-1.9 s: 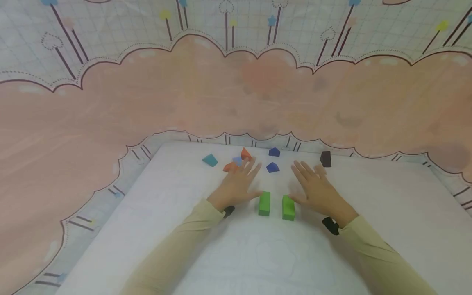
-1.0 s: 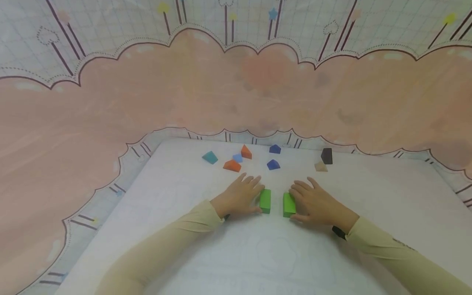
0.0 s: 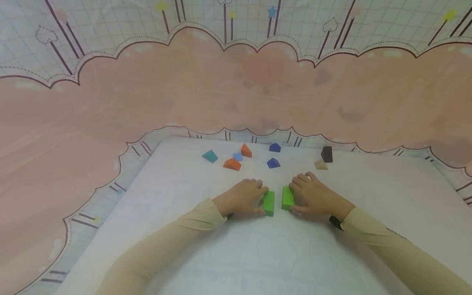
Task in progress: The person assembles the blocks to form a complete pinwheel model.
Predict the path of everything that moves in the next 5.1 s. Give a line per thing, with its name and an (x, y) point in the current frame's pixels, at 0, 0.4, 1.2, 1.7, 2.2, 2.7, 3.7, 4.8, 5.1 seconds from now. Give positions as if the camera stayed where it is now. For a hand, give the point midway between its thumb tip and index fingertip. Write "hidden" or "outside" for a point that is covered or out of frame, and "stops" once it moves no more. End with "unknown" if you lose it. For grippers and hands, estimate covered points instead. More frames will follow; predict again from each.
green wooden block: (269, 203) (271, 206) (274, 209) stops
green wooden block: (288, 197) (285, 193) (283, 191) (279, 190) (277, 189) stops
left hand: (262, 202) (264, 205) (267, 208) stops
right hand: (285, 198) (283, 193) (280, 191) (277, 190) (276, 191) stops

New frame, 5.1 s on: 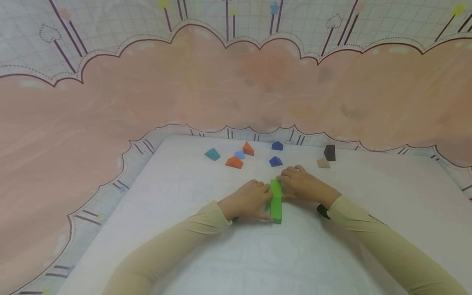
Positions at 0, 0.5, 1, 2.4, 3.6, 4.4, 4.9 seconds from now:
dark blue wooden block: (276, 161) (276, 161) (274, 162) (280, 170) (277, 176) stops
right hand: (274, 189) (277, 163) (272, 161) (279, 167) (273, 177) (272, 177) (278, 174)

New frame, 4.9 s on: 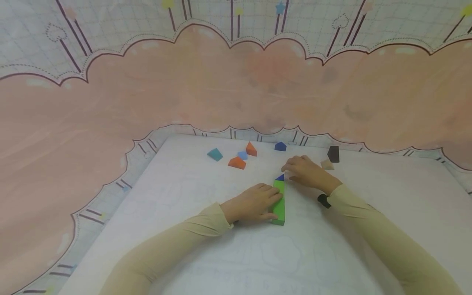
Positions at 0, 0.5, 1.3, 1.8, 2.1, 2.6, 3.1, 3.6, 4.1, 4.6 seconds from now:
dark brown wooden block: (333, 154) (333, 154) (333, 155) (332, 157) (335, 160) (340, 165) (343, 172) (330, 176) (315, 173) (304, 176)
right hand: (281, 175) (318, 167) (330, 156) (328, 151) (331, 154) (339, 161) (342, 172) (327, 174) (315, 172) (303, 172)

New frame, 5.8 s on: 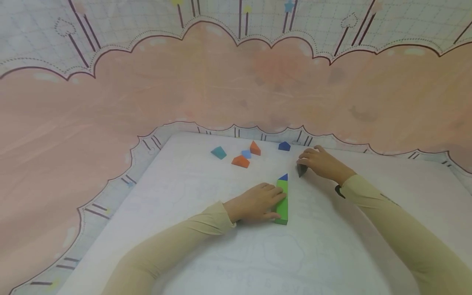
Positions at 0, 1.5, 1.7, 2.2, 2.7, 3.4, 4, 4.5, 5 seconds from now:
dark brown wooden block: (302, 169) (282, 171) stops
right hand: (299, 164) (278, 169) (278, 170) (279, 172) stops

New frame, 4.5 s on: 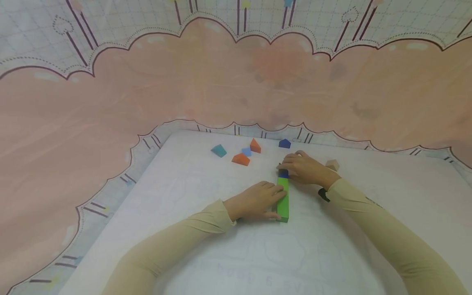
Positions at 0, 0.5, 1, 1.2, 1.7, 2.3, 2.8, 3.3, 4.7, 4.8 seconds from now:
right hand: (277, 173) (279, 172) (315, 163) (324, 163) (329, 163) (329, 163) (326, 165) (325, 166) (291, 161) (286, 166)

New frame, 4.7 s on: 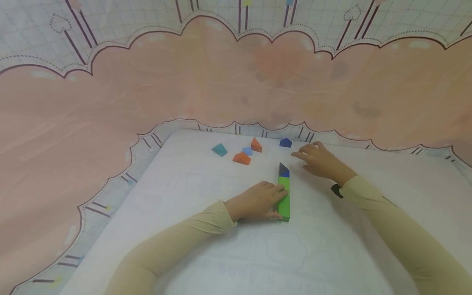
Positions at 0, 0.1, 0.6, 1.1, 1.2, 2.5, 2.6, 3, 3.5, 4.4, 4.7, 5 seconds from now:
right hand: (292, 161) (287, 165) (279, 171) (279, 169) (279, 168) (283, 175) (283, 175) (284, 175) (283, 175) (282, 175) (283, 172) (283, 163)

